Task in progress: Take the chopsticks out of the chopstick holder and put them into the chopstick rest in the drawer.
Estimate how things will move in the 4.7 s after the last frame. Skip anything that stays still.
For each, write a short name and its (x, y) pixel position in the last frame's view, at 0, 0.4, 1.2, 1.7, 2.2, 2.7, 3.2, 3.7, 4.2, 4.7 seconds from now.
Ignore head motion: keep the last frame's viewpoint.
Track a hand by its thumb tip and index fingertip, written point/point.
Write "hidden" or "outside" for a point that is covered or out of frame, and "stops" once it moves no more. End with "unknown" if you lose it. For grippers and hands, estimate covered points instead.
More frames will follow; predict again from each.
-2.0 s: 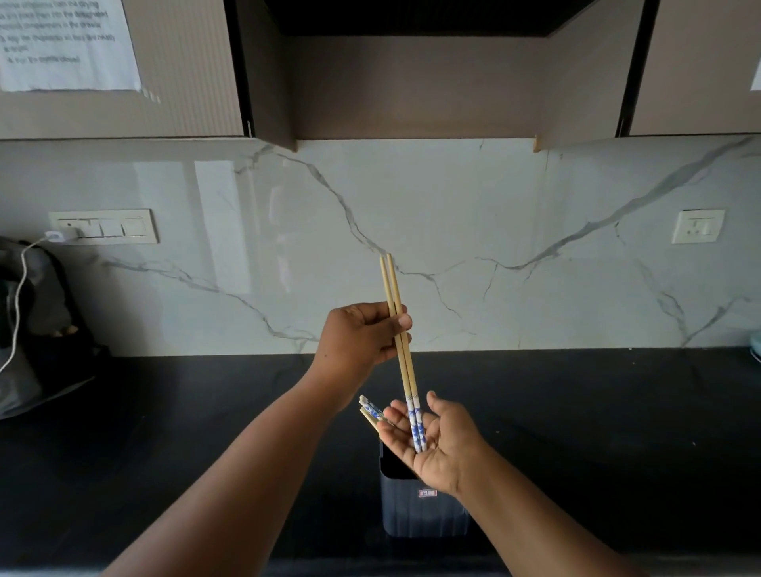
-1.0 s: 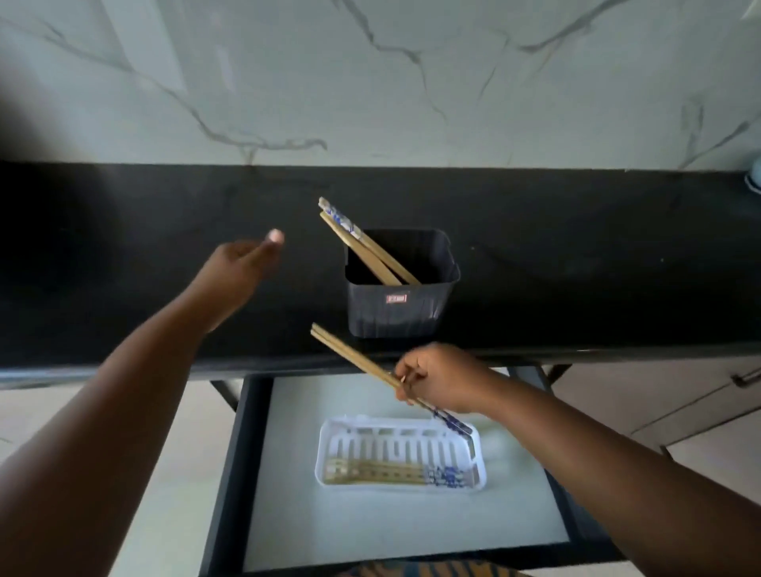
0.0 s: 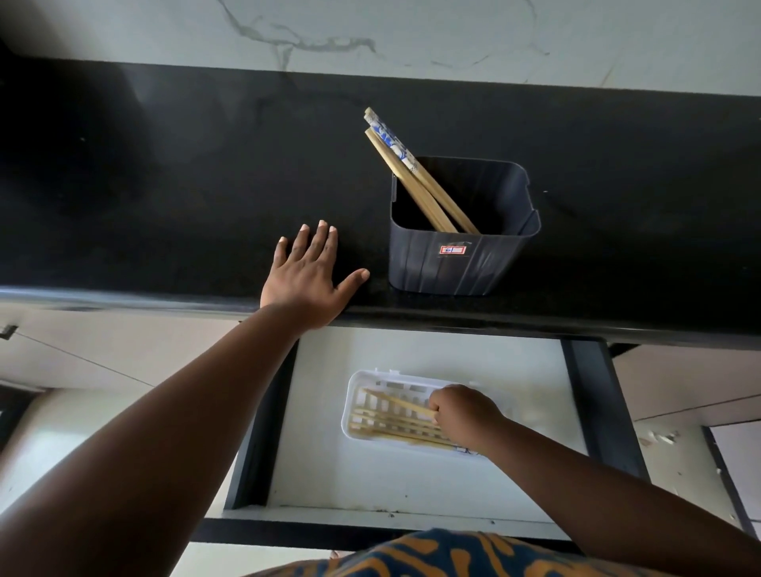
pair of wooden chopsticks with blue-patterned ends: (422, 409) (418, 416) (423, 413) (439, 423) hidden hidden hidden hidden hidden hidden
pair of wooden chopsticks with blue-patterned ends: hidden hidden hidden hidden (413, 186) (415, 178) (449, 72) (476, 65) (469, 121) (471, 122)
left hand: (361, 268)/(331, 225) (361, 269)/(331, 225) (362, 269)/(333, 225) (362, 270)/(331, 226) (361, 267)/(331, 221) (360, 268)/(330, 221) (361, 270)/(329, 228) (483, 72)/(491, 61) (476, 159)/(483, 159) (470, 163)/(479, 163)
right hand: (449, 413)/(450, 422) (438, 418)/(433, 422) (455, 413)/(437, 412) (405, 216)/(401, 219) (416, 194)/(429, 189) (428, 188)/(427, 187) (431, 82)/(443, 79) outside/(478, 10) (468, 41)/(469, 35) (465, 77)/(461, 69)

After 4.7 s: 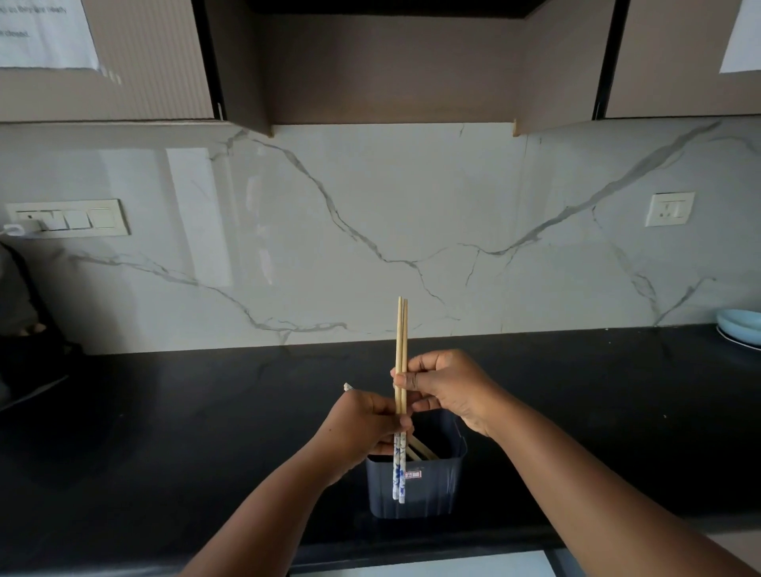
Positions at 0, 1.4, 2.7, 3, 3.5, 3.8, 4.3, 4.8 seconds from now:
pair of wooden chopsticks with blue-patterned ends: (401, 401) outside outside hidden hidden hidden hidden hidden
pair of wooden chopsticks with blue-patterned ends: hidden hidden hidden hidden (378, 415) (376, 411) (375, 409) (401, 393)
left hand: (406, 420)/(411, 418) (339, 506)/(328, 471) (340, 506)/(329, 471) (338, 506)/(328, 467) stops
right hand: (394, 381)/(392, 375) outside outside (397, 414)/(395, 414) (360, 410)/(371, 408) (361, 405)/(368, 401) (366, 397)/(374, 409) (388, 359)/(392, 371)

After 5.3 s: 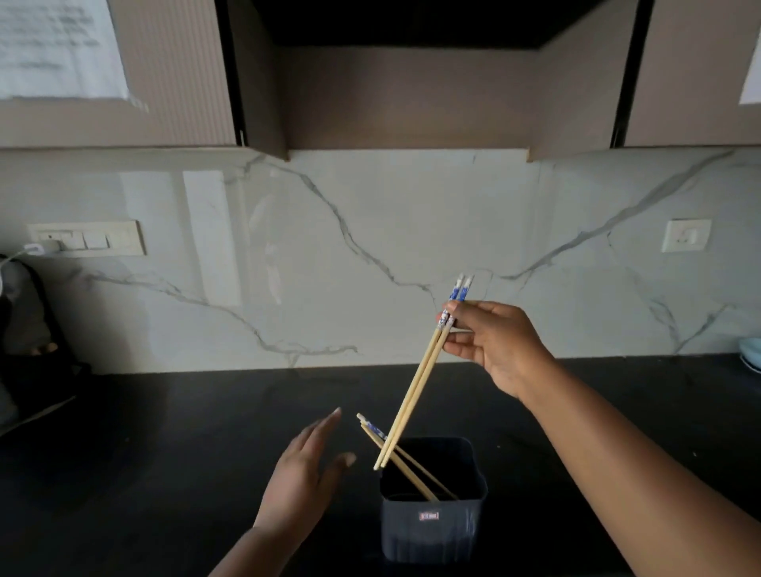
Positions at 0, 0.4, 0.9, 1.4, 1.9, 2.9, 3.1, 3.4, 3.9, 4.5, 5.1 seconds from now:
pair of wooden chopsticks with blue-patterned ends: (422, 372) (386, 402) (364, 364) (369, 397) (387, 428) outside outside outside outside hidden hidden
left hand: (352, 454)/(339, 404) (378, 412)/(390, 384) (370, 335)/(374, 324) (368, 359)/(370, 354) (385, 382)/(388, 381) (367, 556)/(345, 503) (367, 556)/(346, 502) (368, 555)/(347, 502) (368, 555)/(347, 502) (367, 556)/(346, 498) (371, 557)/(353, 514)
right hand: (449, 305)/(442, 312) (411, 355)/(406, 365) (392, 412)/(375, 465) (400, 442)/(368, 479) (390, 451)/(391, 439) outside outside outside outside (428, 507)/(422, 501) (403, 470)/(404, 464)

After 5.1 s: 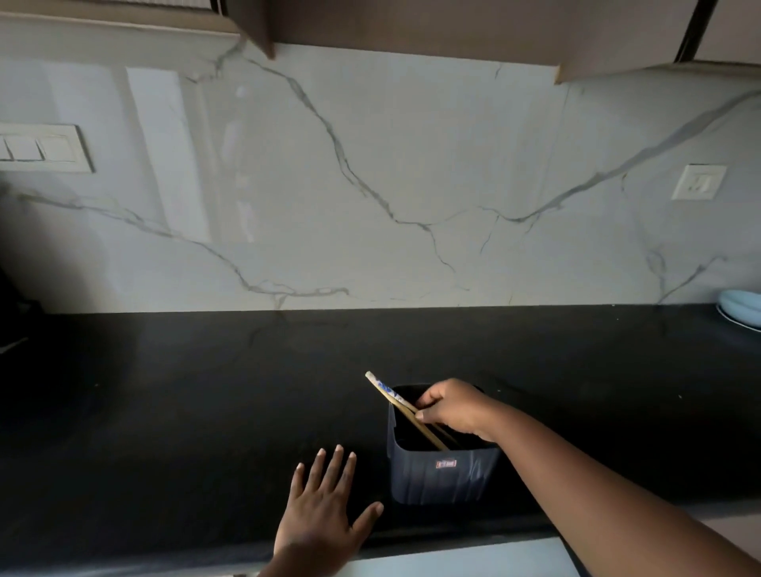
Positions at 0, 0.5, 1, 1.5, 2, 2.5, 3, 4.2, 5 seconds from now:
pair of wooden chopsticks with blue-patterned ends: (413, 413) (414, 413) (437, 365) (447, 350) (425, 358) (424, 315) (421, 352) (427, 437) (436, 436)
left hand: (383, 503)/(358, 459) (382, 516)/(356, 483) (382, 519)/(355, 491) (361, 386)/(353, 363) (424, 372)/(428, 362) (402, 346)/(406, 344) (423, 361)/(424, 357) (350, 355)/(354, 383) (426, 447)/(394, 381)
right hand: (414, 418)/(415, 412) (416, 418)/(414, 420) (429, 368)/(426, 364) (433, 327)/(426, 324) (417, 331)/(411, 331) (461, 298)/(434, 286) (438, 352)/(408, 336) (440, 447)/(430, 440) (455, 438)/(435, 420)

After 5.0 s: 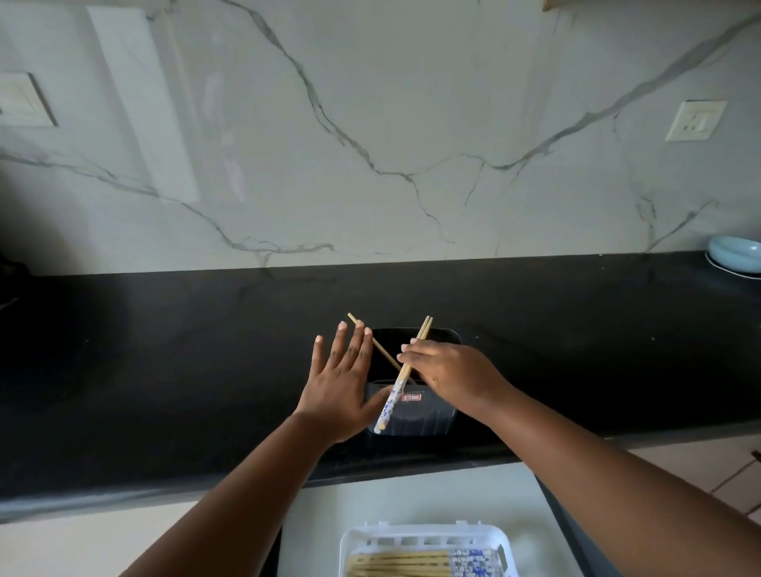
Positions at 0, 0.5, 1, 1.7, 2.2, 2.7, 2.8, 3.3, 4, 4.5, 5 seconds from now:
pair of wooden chopsticks with blue-patterned ends: (403, 374) (415, 296) (409, 309) (427, 460) (416, 554) (414, 574) (414, 576) (414, 564) hidden hidden hidden
single wooden chopstick: (383, 350) (383, 350) (383, 350) (383, 350) (383, 350) (383, 350) (383, 350) (383, 350) (383, 350) (378, 317) (330, 411)
left hand: (393, 384)/(366, 326) (396, 323)/(366, 268) (374, 337)/(377, 336) (384, 454)/(384, 452) (324, 414)/(301, 386) (330, 424)/(306, 388) stops
right hand: (424, 377)/(404, 360) (409, 290)/(399, 275) (385, 316)/(388, 329) (394, 464)/(397, 459) (423, 564)/(431, 566) outside outside (420, 566)/(412, 551) (391, 336)/(390, 342) (381, 322)/(382, 330) (348, 417)/(335, 400)

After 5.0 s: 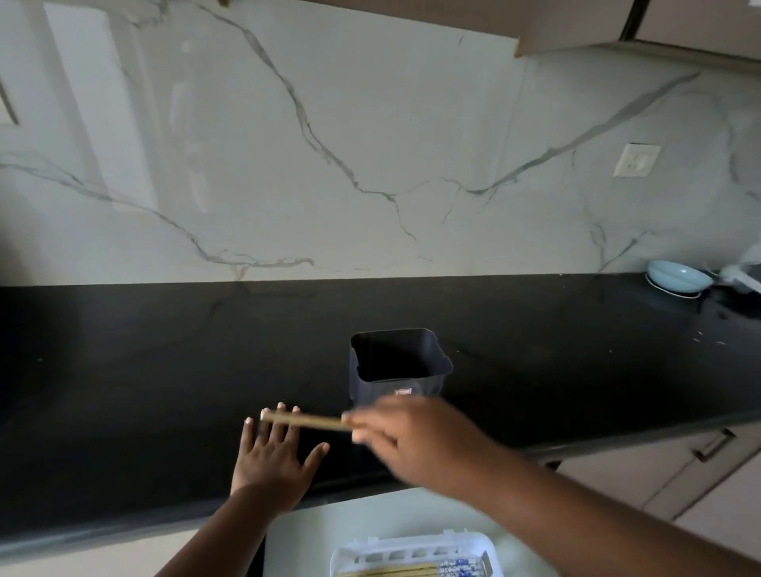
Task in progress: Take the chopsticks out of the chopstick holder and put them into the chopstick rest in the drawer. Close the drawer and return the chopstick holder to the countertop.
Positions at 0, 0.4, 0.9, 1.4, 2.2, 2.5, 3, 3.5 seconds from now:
single wooden chopstick: (347, 426) (397, 554) (404, 576) hidden hidden hidden hidden hidden
kitchen drawer with black handle: (410, 548) (410, 548) (410, 548) (410, 548) outside outside (428, 526) (418, 511)
left hand: (326, 443)/(292, 402) (323, 441)/(293, 401) (324, 443)/(294, 404) (322, 458)/(288, 421) outside outside outside/(342, 522) (382, 401)/(328, 360)
right hand: (358, 431)/(342, 415) (425, 564)/(410, 568) outside outside outside outside (488, 549)/(492, 491) (437, 409)/(463, 374)

